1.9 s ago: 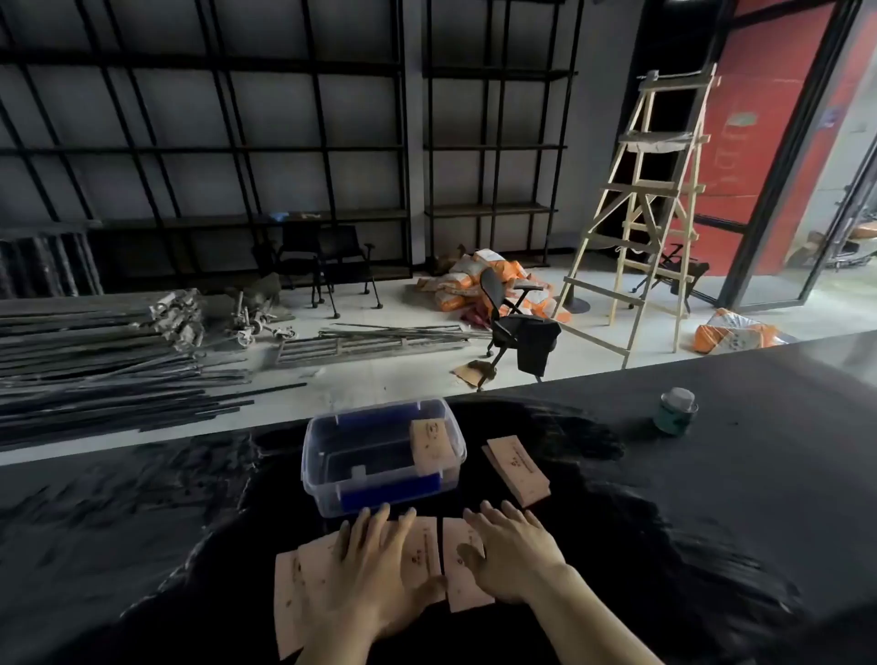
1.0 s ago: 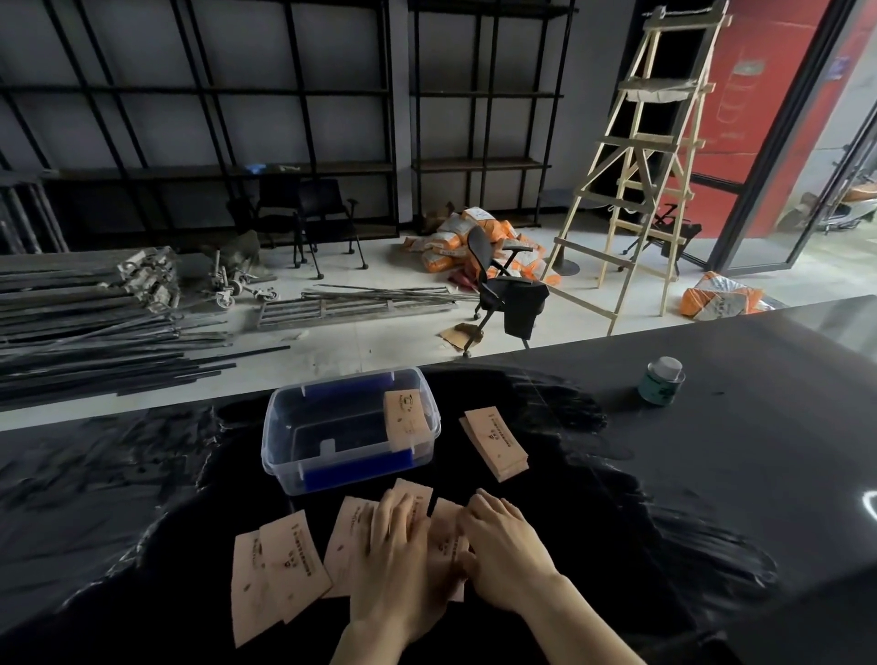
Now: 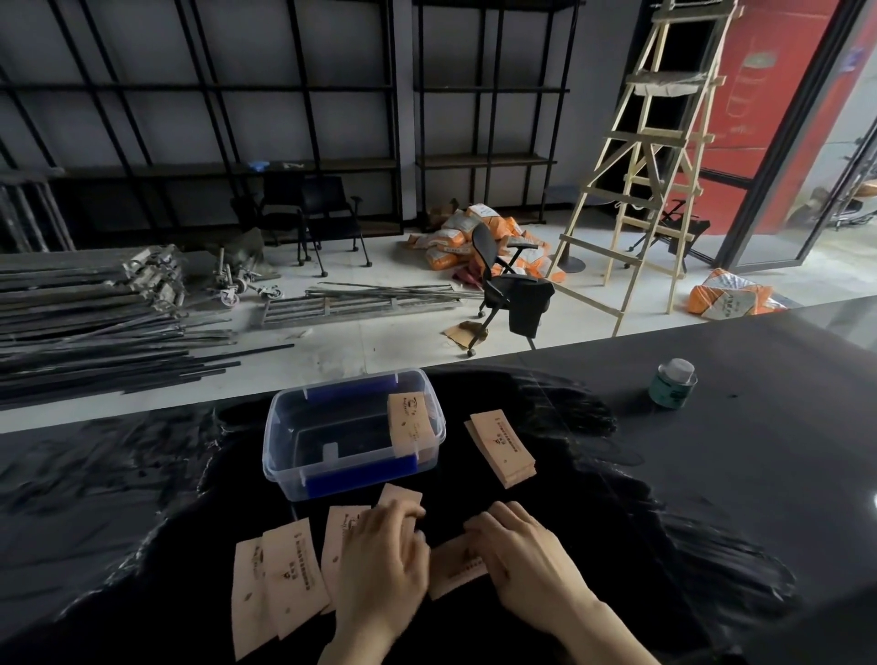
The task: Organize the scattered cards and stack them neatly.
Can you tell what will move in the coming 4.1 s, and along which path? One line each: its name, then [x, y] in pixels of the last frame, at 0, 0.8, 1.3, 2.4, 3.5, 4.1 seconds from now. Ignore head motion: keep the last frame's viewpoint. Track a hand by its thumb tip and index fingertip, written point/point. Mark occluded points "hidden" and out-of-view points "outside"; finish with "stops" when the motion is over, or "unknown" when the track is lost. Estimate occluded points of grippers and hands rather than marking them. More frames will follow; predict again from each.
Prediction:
stack of tan cards: [458, 564] [422, 551] [430, 552] [405, 555] [402, 537] [365, 557]
tan printed card: [249, 598] [249, 598] [249, 598] [208, 610] [256, 592] [267, 562]
tan printed card: [340, 548] [340, 548] [367, 536] [299, 553] hidden hidden
left hand: [428, 528]/[430, 509] [396, 527]/[422, 513] [386, 553]/[362, 502] [322, 543]/[276, 537] [390, 527]/[406, 505] [285, 578]/[262, 527]
right hand: [482, 549]/[463, 527] [435, 562]/[428, 501] [462, 564]/[449, 507] [434, 558]/[429, 514] [410, 568]/[404, 495] [396, 567]/[384, 519]

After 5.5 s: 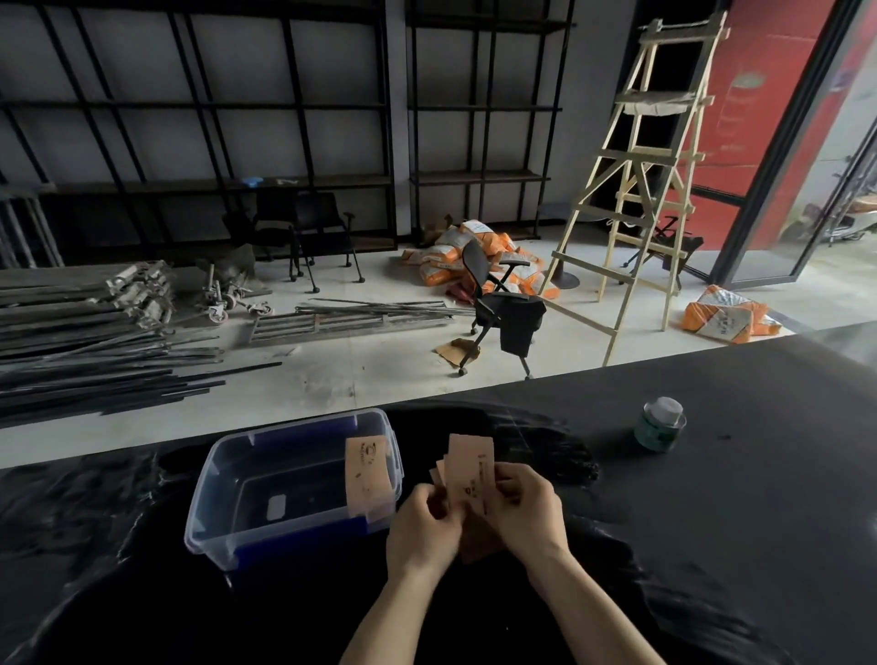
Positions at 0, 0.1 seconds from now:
right hand: [478, 495]/[484, 476] [481, 477]/[480, 463]

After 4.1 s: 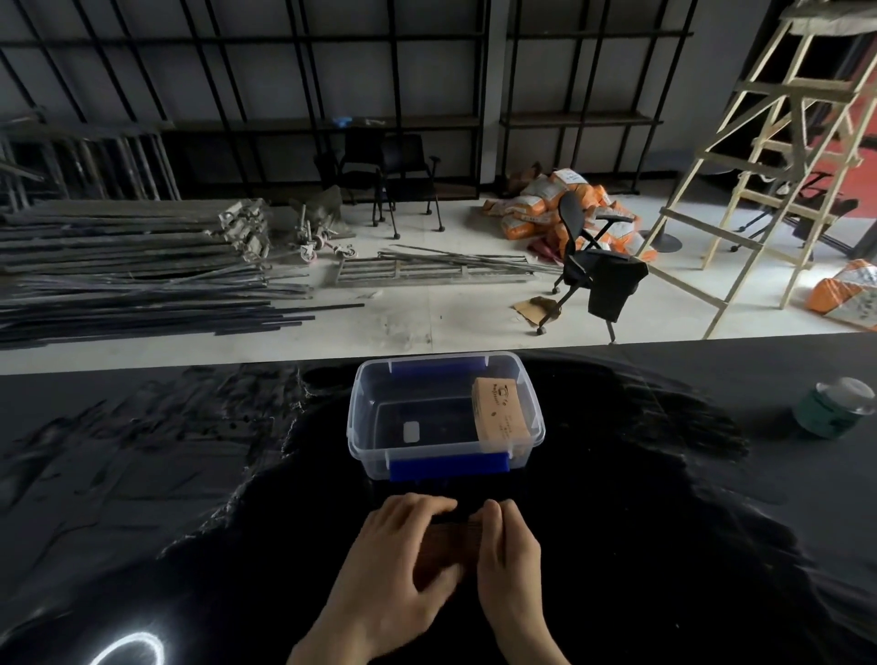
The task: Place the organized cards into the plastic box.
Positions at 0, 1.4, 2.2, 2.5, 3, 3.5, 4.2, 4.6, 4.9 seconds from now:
stack of tan cards: [449, 546] hidden [441, 506] [382, 466] [390, 410] [433, 438] [461, 458] [465, 459] [468, 458]
clear plastic box with blue latches: [445, 415] [445, 415] [445, 415] [440, 409] [453, 425] [445, 457] stops

